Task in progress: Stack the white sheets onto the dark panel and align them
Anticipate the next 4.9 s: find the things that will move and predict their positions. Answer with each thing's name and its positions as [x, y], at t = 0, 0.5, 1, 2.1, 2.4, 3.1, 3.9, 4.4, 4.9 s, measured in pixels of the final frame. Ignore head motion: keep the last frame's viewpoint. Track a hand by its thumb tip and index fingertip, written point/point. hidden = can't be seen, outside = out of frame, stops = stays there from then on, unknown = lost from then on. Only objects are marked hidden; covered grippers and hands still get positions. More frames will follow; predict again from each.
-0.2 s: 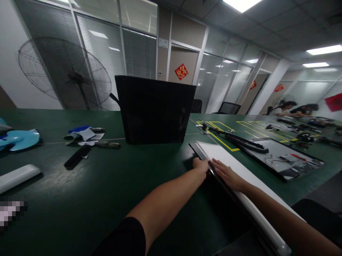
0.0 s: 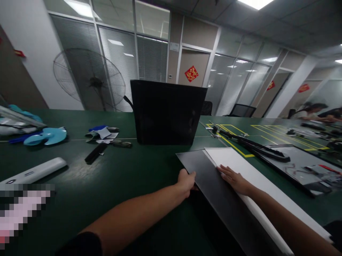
dark flat panel: [219, 196] [152, 200] [154, 199] [154, 199] hidden hidden hidden hidden hidden
translucent white sheet: [254, 185] [254, 185] hidden [136, 199] [130, 200] [130, 200] hidden hidden hidden
translucent white sheet: hidden hidden hidden [226, 198] [226, 198] [200, 197] [142, 195] [146, 193] [146, 193]
opaque white sheet: hidden hidden hidden hidden hidden [220, 198] [220, 198] [189, 193] [170, 190]
left hand: [196, 170]/[195, 170] [108, 216]/[110, 211] outside/[120, 234] [90, 238]/[99, 226] [97, 249]/[104, 224] [98, 243]/[103, 216] [88, 236]/[95, 221] [97, 239]/[96, 220] [99, 240]/[90, 208]
right hand: [221, 175]/[217, 168] [213, 180]/[207, 169] unknown

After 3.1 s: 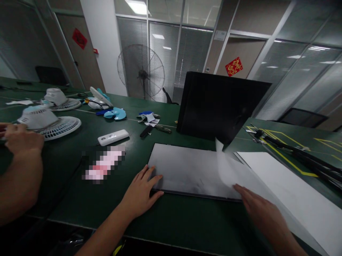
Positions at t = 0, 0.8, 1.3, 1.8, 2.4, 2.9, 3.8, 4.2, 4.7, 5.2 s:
translucent white sheet: [256, 188] [194, 171] [194, 171] [194, 171] hidden hidden hidden hidden hidden hidden
opaque white sheet: [299, 188] [299, 188] [248, 179] [220, 174] [194, 171] stops
translucent white sheet: hidden hidden hidden [292, 191] [292, 191] [289, 197] [194, 169] [195, 171] [195, 171] [195, 164]
left hand: [161, 192]/[161, 176] [155, 185]/[157, 178] [161, 189]/[156, 177] [162, 191]/[154, 168] [160, 190]/[159, 173] [161, 190]/[159, 171] [148, 179]/[152, 164] [158, 188]/[157, 171] [157, 188]/[155, 172] [126, 170]/[135, 166]
right hand: [248, 199]/[235, 188] [223, 188]/[217, 175] unknown

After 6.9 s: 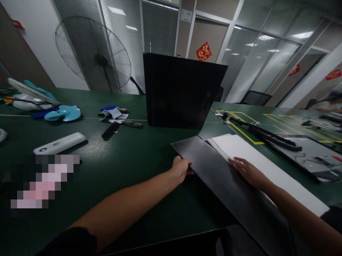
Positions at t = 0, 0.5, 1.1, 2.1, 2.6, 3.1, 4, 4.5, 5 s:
dark flat panel: [224, 181] [163, 179] [163, 179] [163, 179] [163, 179] [163, 179] hidden hidden hidden
translucent white sheet: hidden hidden hidden hidden [254, 166] [254, 166] [254, 166] [254, 166] [230, 157]
opaque white sheet: [161, 166] [161, 166] [161, 166] hidden hidden [164, 159] [162, 162] stops
translucent white sheet: [262, 171] [230, 169] [180, 167] [164, 169] [164, 169] hidden hidden hidden hidden
left hand: [193, 162]/[191, 158] [127, 197]/[136, 207] [134, 205]/[123, 176] [135, 203]/[131, 183] [134, 201]/[132, 179] [120, 159]/[120, 165] [123, 175]/[131, 160] [127, 172]/[134, 158] [123, 171]/[131, 162]

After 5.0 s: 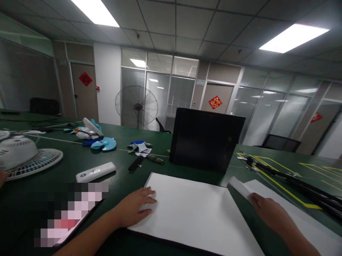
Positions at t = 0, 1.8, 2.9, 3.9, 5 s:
translucent white sheet: hidden hidden [194, 210] [191, 214] [189, 217]
translucent white sheet: [283, 217] [193, 207] hidden hidden hidden
left hand: [150, 214]/[157, 204] [143, 246]/[163, 204] [152, 203]/[155, 199] [161, 181]/[160, 172] [161, 179]/[161, 177]

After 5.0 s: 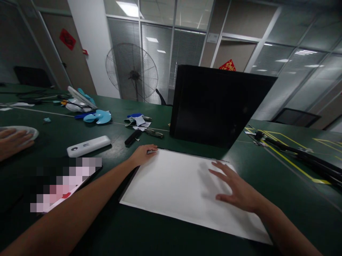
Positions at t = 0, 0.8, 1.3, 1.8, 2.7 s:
translucent white sheet: [187, 188] [190, 184] [190, 184] [200, 183] [196, 178]
left hand: [157, 154]/[158, 151] [156, 155]/[160, 150] [158, 153]/[160, 149] [146, 249]/[171, 204] [158, 201]/[165, 200]
right hand: [217, 196]/[210, 170] [195, 234]/[184, 192] [197, 228]/[194, 221] [204, 224]/[199, 219] [207, 206]/[202, 206]

